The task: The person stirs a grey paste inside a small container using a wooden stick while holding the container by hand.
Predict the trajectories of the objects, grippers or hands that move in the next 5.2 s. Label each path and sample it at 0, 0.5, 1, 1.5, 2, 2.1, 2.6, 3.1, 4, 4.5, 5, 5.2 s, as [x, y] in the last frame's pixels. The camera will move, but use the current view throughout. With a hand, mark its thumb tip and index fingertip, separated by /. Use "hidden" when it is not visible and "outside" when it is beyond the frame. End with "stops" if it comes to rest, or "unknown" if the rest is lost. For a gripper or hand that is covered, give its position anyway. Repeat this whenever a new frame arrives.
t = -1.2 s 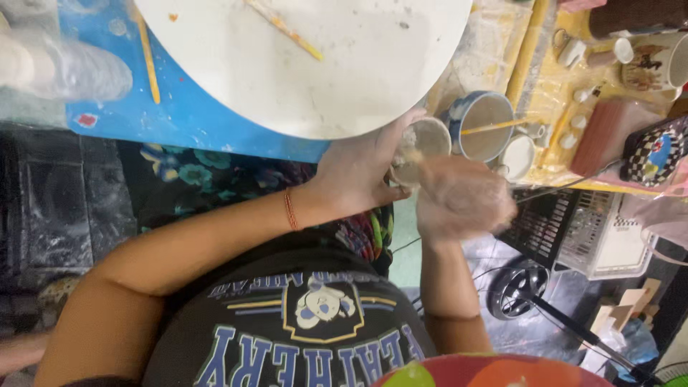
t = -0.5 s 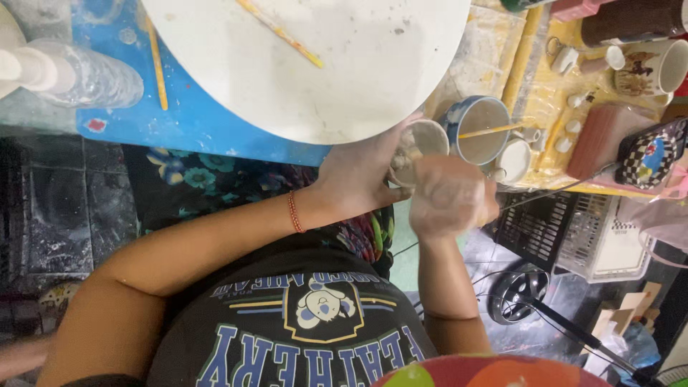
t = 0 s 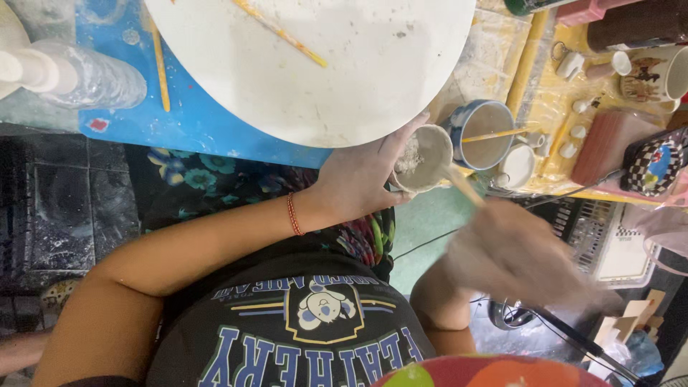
small cup of grey paste: [421, 158] [421, 153] [419, 154] [415, 237] [424, 190] [418, 194] [404, 178] [416, 161] stops
wooden stirring stick: [467, 189] [416, 171] [425, 163] [444, 232] [441, 226] [433, 227] [415, 208] [430, 193] [430, 192] [425, 192] [428, 188] [430, 180]
blue and white mug: [480, 134] [480, 134] [480, 134] [480, 134] [480, 134] [480, 134] [464, 143] [499, 150] [486, 156] [480, 140] stops
thin yellow paintbrush: [495, 134] [495, 134] [495, 134] [495, 134] [495, 134] [495, 134] [481, 141] [529, 156] [509, 159] [499, 143] [491, 140] [491, 140]
left hand: [410, 200]/[425, 112] [409, 197]/[419, 111] [411, 196]/[420, 109] [408, 269]/[420, 200] [427, 231]/[424, 146] [420, 231]/[425, 153] [401, 212]/[415, 141] [413, 200]/[431, 116] [408, 201]/[428, 118] [407, 197]/[423, 117] [408, 195]/[424, 116] [404, 197]/[419, 115]
right hand: [557, 289]/[517, 256] [450, 239]/[427, 229] [524, 201]/[474, 212] [509, 298]/[474, 291] [487, 256]/[511, 210] [505, 203]/[524, 173] [488, 131]/[481, 117] [527, 149]/[530, 125] [522, 158]/[517, 133] [511, 140]/[502, 125] [441, 213]/[455, 200] [423, 216]/[430, 206]

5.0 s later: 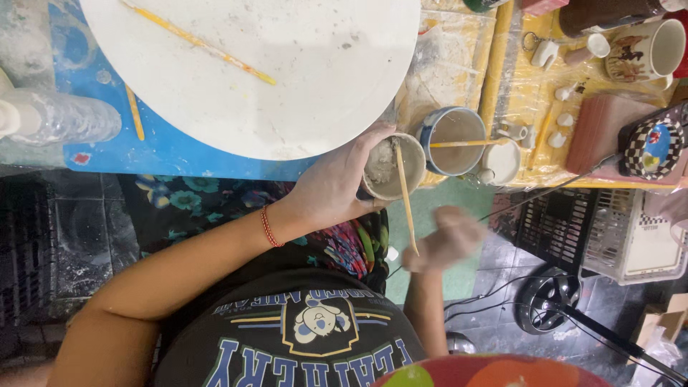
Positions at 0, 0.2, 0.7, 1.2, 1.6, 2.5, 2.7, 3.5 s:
wooden stirring stick: [406, 198] [408, 190] [433, 191] [442, 192] [432, 196] [438, 180] [421, 192] [423, 193]
right hand: [422, 222]/[438, 207] [403, 226]/[412, 215] [452, 204]/[443, 197] [469, 187]/[452, 189] [451, 175]/[437, 197] [469, 188]/[449, 189] [429, 205]/[431, 197] [433, 199]/[431, 193]

